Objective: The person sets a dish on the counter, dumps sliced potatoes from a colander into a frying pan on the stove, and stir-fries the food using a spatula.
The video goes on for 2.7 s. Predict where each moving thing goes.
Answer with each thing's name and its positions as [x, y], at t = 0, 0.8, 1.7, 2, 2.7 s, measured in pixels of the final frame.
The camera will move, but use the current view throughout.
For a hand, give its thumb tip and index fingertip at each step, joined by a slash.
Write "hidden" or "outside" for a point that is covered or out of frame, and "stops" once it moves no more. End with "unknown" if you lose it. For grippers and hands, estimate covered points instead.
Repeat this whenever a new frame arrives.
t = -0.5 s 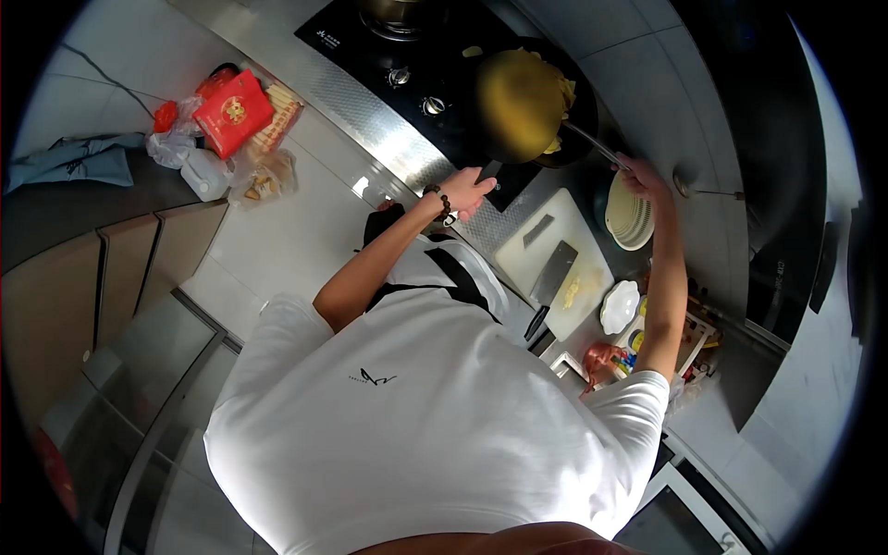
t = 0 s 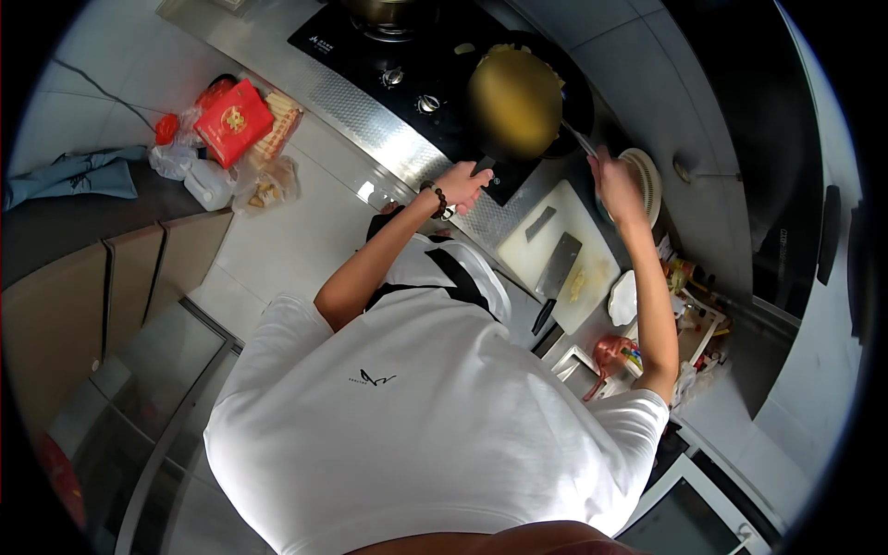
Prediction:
metal spatula: [577, 137] [584, 156] [617, 95] [610, 103] [580, 98]
right hand: [594, 158]/[604, 161] [603, 184]/[607, 167] [647, 88]/[654, 99] [644, 99]/[652, 108] [597, 114]/[600, 111]

